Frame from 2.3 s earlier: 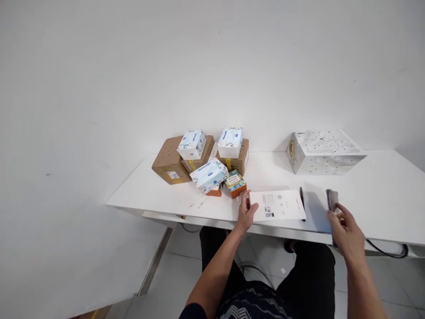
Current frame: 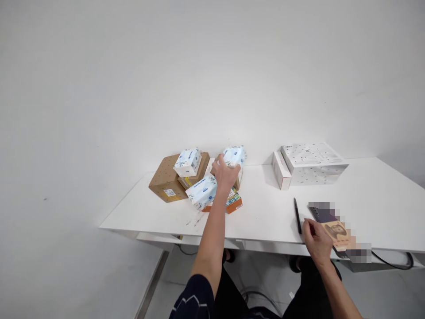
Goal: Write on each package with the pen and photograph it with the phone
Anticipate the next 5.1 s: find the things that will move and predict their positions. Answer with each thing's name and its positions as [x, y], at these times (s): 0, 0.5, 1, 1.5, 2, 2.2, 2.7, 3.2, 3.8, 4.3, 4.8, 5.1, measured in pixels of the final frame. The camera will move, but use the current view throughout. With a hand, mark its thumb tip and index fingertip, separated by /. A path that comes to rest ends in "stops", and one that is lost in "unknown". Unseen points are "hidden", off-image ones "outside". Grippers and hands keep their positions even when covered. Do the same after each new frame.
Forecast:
blue and white tissue pack: [233, 159] [271, 224] [268, 219] [265, 221] [265, 221] [270, 222] [266, 214] [270, 221] [269, 221] [269, 218] stops
black pen: [297, 215] [297, 215] [297, 215] [297, 215] [297, 215] [297, 215] [297, 215] [297, 215] [297, 215] [301, 216] [296, 220] [287, 205]
left hand: [238, 166]/[224, 155] [250, 210]/[253, 210] [248, 214]/[249, 207] [254, 220]/[255, 211] [252, 229]/[257, 221] [253, 230]/[258, 219] [252, 226]/[258, 217] [253, 231]/[256, 214] [262, 238]/[257, 218] [267, 233]/[265, 219] stops
right hand: [306, 223]/[305, 220] [305, 231]/[303, 226] [287, 233]/[286, 226] [274, 239]/[277, 229] [273, 245]/[276, 231] [274, 245]/[274, 232] [272, 240]/[272, 233] [280, 238]/[279, 223] [295, 218]/[299, 210] [301, 213]/[295, 209] [288, 208]/[283, 206] [273, 205]/[274, 209]

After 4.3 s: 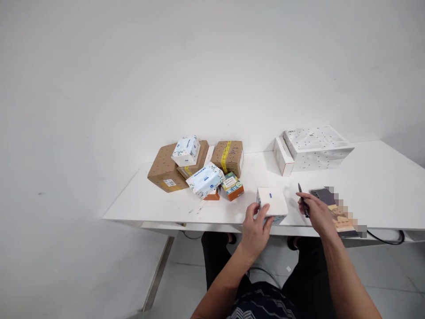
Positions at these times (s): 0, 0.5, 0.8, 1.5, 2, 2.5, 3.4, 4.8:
smartphone: [335, 211] [335, 211] [335, 211] [335, 211] [335, 211] [335, 211] [329, 212] [282, 227]
black pen: [303, 200] [305, 205] [295, 191] [288, 193] [302, 195] [288, 201] stops
right hand: [303, 198]/[296, 194] [293, 194]/[287, 192] [277, 191]/[277, 194] [272, 194]/[271, 199] [289, 190]/[285, 190] [292, 202]/[283, 191] [319, 210]/[330, 203] [291, 213]/[273, 214]

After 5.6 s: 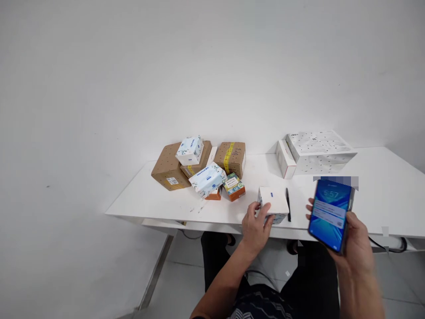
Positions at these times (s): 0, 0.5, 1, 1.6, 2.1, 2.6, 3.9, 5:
blue and white tissue pack: [273, 204] [273, 204] [270, 204] [319, 158] [323, 138] stops
blue and white tissue pack: [208, 180] [208, 180] [208, 180] [208, 180] [207, 179] [223, 195] [262, 208] [260, 204]
left hand: [271, 216]/[269, 204] [271, 216]/[269, 204] [266, 218]/[256, 202] [237, 206]/[238, 198] [209, 191]/[189, 177] [220, 211]/[203, 193] [250, 218]/[240, 197] [258, 214]/[258, 202]
right hand: [340, 207]/[323, 197] [314, 207]/[321, 201] [262, 201]/[273, 182] [331, 167]/[363, 149] [325, 152]/[343, 136] [299, 199]/[302, 189] [281, 216]/[278, 208] [297, 200]/[290, 195]

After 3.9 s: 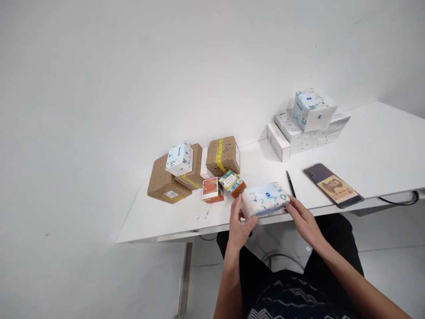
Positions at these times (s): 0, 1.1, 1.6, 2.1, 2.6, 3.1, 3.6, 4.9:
blue and white tissue pack: [265, 200] [262, 197] [262, 195] [259, 193] [259, 194] [258, 193] [262, 194] [263, 194]
black pen: [291, 184] [298, 184] [300, 185] [277, 184] [273, 185] [273, 185] [309, 184] [284, 191]
left hand: [255, 214]/[241, 195] [262, 208]/[259, 196] [262, 209]/[265, 196] stops
right hand: [286, 204]/[282, 195] [299, 183]/[291, 179] [289, 173]/[279, 176] [257, 174]/[262, 188] [254, 177]/[262, 190] [254, 177]/[262, 191] [290, 169]/[287, 176] [319, 190]/[327, 180]

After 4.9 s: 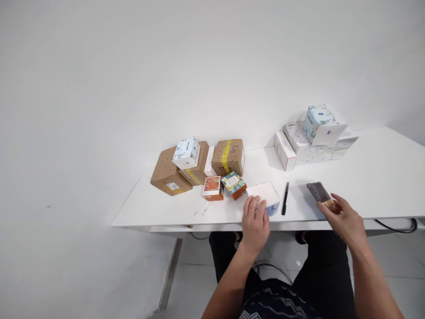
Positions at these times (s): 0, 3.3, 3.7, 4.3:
smartphone: [327, 202] [274, 219] [286, 212] [328, 189]
right hand: [319, 203]/[328, 195] [277, 205]/[254, 202] [291, 200]/[269, 195] [322, 194]/[329, 186]

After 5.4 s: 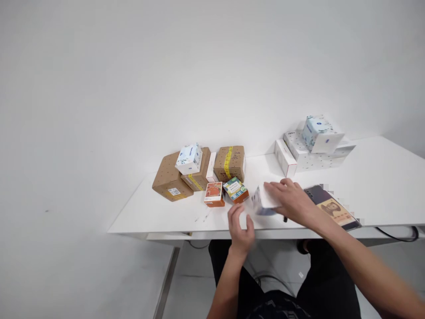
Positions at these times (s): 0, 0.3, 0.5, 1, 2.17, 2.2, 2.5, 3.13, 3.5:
blue and white tissue pack: [266, 199] [272, 167] [273, 165] [270, 160] stops
small green and orange box: [236, 191] [236, 191] [236, 190] [255, 204] [262, 207] [262, 207] [261, 209] [256, 214] [257, 207]
left hand: [246, 217]/[244, 207] [239, 203]/[233, 189] [242, 200]/[235, 187] [259, 219]/[256, 202] [254, 224]/[248, 209] [254, 224]/[247, 209] [258, 226]/[255, 209] [239, 224]/[239, 216] [248, 219]/[245, 214]
right hand: [274, 203]/[264, 185] [274, 172]/[288, 159] [273, 175]/[288, 162] [282, 200]/[279, 197] [281, 218]/[279, 204] [281, 218]/[280, 203] [272, 220]/[270, 207] [272, 222]/[270, 208] [271, 217]/[268, 213]

